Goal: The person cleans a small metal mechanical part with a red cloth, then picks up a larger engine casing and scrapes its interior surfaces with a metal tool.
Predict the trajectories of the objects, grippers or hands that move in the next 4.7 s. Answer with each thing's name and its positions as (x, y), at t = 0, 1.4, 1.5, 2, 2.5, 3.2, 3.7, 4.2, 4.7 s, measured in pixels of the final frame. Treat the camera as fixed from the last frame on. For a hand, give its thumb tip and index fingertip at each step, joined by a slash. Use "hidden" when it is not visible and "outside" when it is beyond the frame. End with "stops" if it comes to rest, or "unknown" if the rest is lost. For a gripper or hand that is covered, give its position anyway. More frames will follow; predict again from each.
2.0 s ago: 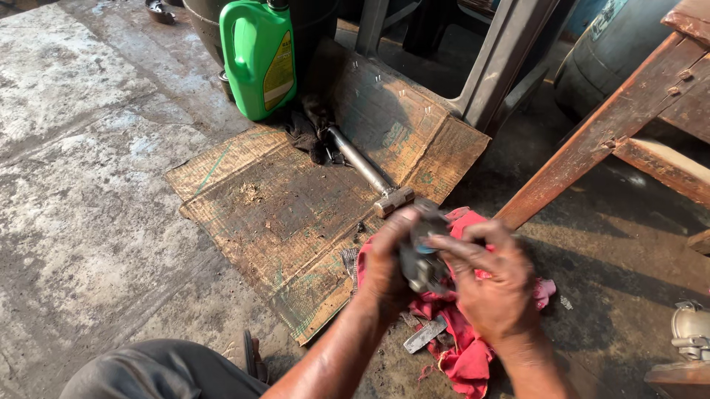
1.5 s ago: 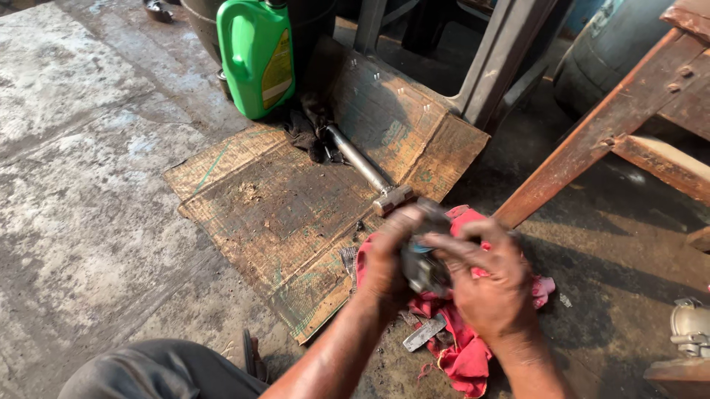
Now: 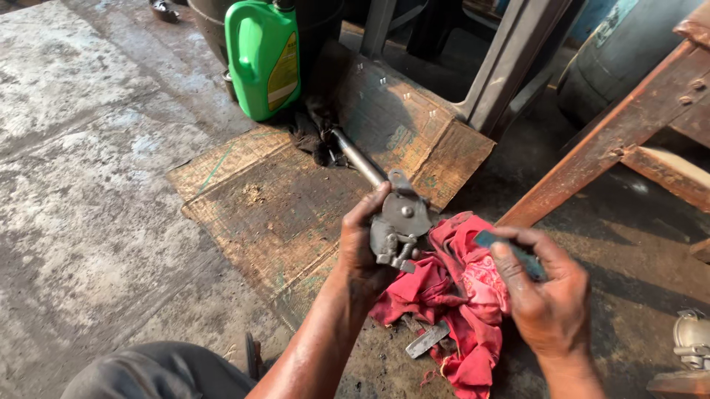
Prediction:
small grey metal part with lever and spring: (401, 224) (427, 251) (430, 250) (432, 249) (435, 258) (439, 258) (432, 253) (437, 273) (434, 273)
blue-tipped scraper blade: (510, 254) (452, 260) (458, 242) (443, 247) (434, 259) (449, 262) (441, 251) (443, 233) (441, 232)
left hand: (384, 183)/(415, 191) (422, 206)/(435, 206) (424, 208)/(442, 214) (423, 203)/(442, 212) (427, 206)/(451, 217) (437, 215)/(459, 227) (426, 210)/(451, 225) (439, 228)/(457, 229) (437, 230)/(451, 234)
right hand: (498, 251)/(494, 237) (459, 254)/(471, 245) (467, 248)/(473, 243) (450, 258)/(458, 241) (448, 264)/(453, 244) (448, 268)/(453, 250) (441, 257)/(452, 240) (447, 252)/(457, 240) (445, 253)/(453, 241)

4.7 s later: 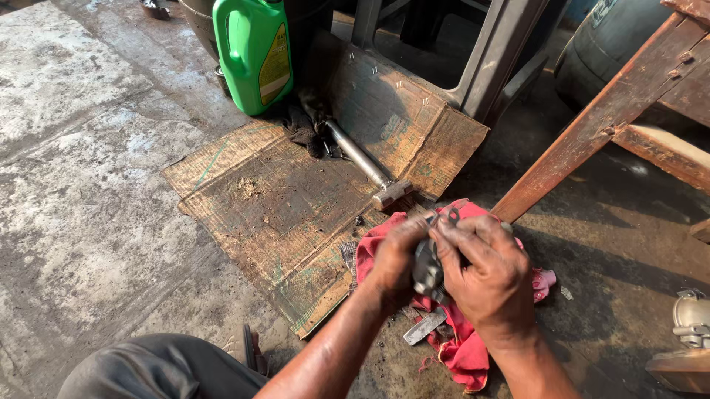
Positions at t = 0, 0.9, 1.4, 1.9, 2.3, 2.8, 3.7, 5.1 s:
small grey metal part with lever and spring: (428, 264) (423, 244) (423, 248) (436, 250) (415, 228) (392, 220) (425, 261) (423, 265)
blue-tipped scraper blade: (433, 223) (433, 240) (434, 237) (463, 230) (486, 225) (495, 327) hidden hidden
red cloth: (455, 319) (455, 319) (455, 319) (455, 319) (455, 319) (455, 319) (444, 297) (436, 300)
left hand: (430, 221)/(445, 225) (409, 209)/(429, 207) (412, 210)/(429, 205) (416, 209)/(436, 215) (392, 189)/(410, 194) (364, 186)/(390, 188) (422, 226)/(436, 234) (417, 217)/(431, 215)
right hand: (438, 243)/(445, 231) (434, 249)/(441, 242) (441, 248)/(447, 242) (462, 234)/(462, 220) (492, 222)/(495, 209) (503, 331)/(502, 319) (448, 252)/(433, 238) (432, 251)/(429, 235)

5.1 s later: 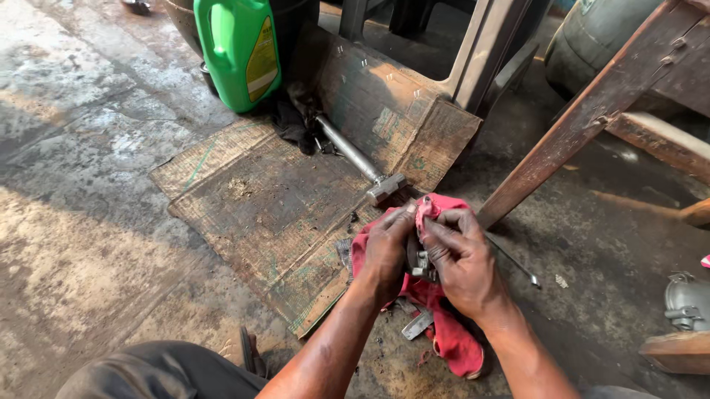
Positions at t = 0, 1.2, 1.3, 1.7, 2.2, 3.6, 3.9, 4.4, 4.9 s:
small grey metal part with lever and spring: (419, 255) (403, 225) (392, 214) (398, 220) (408, 225) (400, 218) (431, 244) (425, 236) (420, 235)
blue-tipped scraper blade: hidden hidden hidden hidden (563, 209) (488, 243) (435, 239) (443, 236) (435, 241)
red cloth: (435, 290) (449, 279) (459, 263) (459, 255) (448, 292) stops
left hand: (412, 206)/(426, 204) (381, 191)/(404, 191) (369, 181)/(391, 178) (373, 192)/(401, 181) (382, 198)/(410, 188) (386, 182)/(413, 186) (429, 198)/(454, 210) (414, 200)/(440, 208) (410, 200)/(438, 207)
right hand: (429, 241)/(425, 224) (465, 236)/(465, 238) (503, 219)/(513, 209) (463, 320)/(456, 305) (544, 229)/(550, 229) (476, 243)/(479, 230) (442, 249)/(444, 233) (445, 243)/(447, 227) (441, 249)/(441, 234)

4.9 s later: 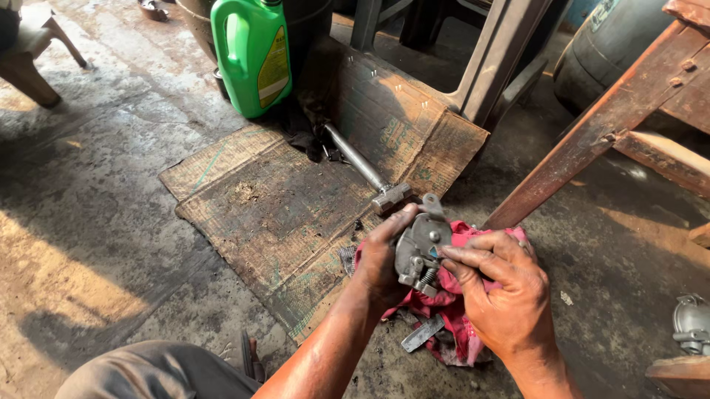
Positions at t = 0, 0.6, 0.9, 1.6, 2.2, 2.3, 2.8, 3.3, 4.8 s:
small grey metal part with lever and spring: (422, 246) (429, 260) (430, 266) (416, 240) (430, 260) (430, 262) (426, 262) (421, 260) (431, 265)
blue-tipped scraper blade: (437, 253) (420, 256) (420, 247) (432, 247) (435, 234) hidden hidden hidden hidden

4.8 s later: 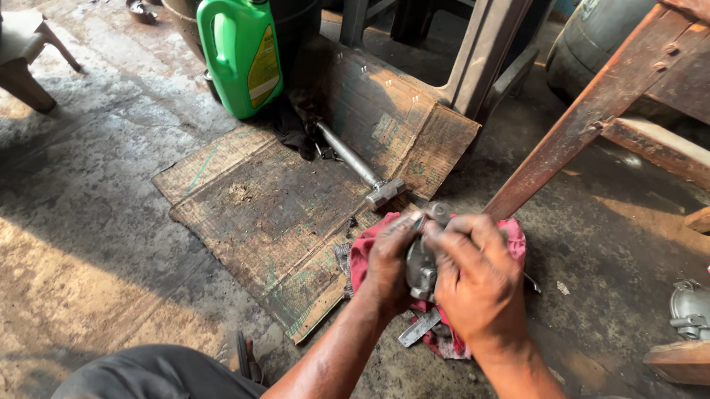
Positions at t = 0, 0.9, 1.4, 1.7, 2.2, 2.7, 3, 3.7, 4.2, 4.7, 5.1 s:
small grey metal part with lever and spring: (423, 262) (428, 252) (421, 248) (412, 240) (408, 237) (422, 246) (417, 253) (419, 252) (412, 249) (409, 248) (417, 245)
blue-tipped scraper blade: hidden (441, 233) (423, 227) (464, 217) (434, 228) (444, 225) hidden hidden hidden hidden hidden
left hand: (409, 211)/(431, 215) (407, 211)/(431, 213) (400, 208)/(424, 209) (390, 200)/(410, 198) (386, 196)/(409, 199) (411, 210)/(431, 215) (405, 208)/(427, 208) (410, 211)/(428, 212) (406, 209)/(422, 209) (401, 210)/(423, 209) (408, 205)/(431, 211)
right hand: (432, 250)/(431, 235) (448, 238)/(449, 226) (452, 242)/(445, 232) (470, 230)/(469, 221) (450, 241)/(452, 229) (450, 245)/(450, 237) (447, 245)/(449, 236) (451, 249)/(452, 243) (452, 252)/(450, 244) (448, 246)/(448, 238) (452, 244)/(449, 236)

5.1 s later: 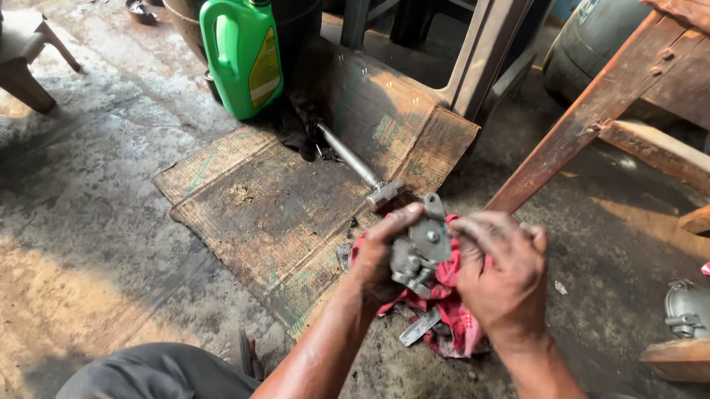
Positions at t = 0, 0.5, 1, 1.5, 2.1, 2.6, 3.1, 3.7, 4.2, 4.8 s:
small grey metal part with lever and spring: (420, 247) (420, 246) (417, 242) (416, 241) (421, 251) (419, 253) (422, 249) (422, 253) (419, 254) (429, 267)
blue-tipped scraper blade: hidden hidden (435, 244) (442, 246) (432, 252) (428, 255) (426, 253) (422, 253) (419, 254) hidden
left hand: (412, 207)/(434, 214) (410, 207)/(430, 214) (410, 201)/(434, 214) (406, 209)/(426, 208) (412, 208)/(432, 219) (410, 208)/(433, 217) (411, 209)/(432, 214) (411, 211)/(437, 221) (412, 213)/(436, 220) (422, 221)/(438, 225)
right hand: (455, 246)/(452, 237) (461, 249)/(451, 246) (442, 257)/(443, 247) (440, 255)/(442, 243) (434, 259)/(434, 247) (435, 259)/(434, 248) (432, 262)/(429, 250) (439, 251)/(438, 238) stops

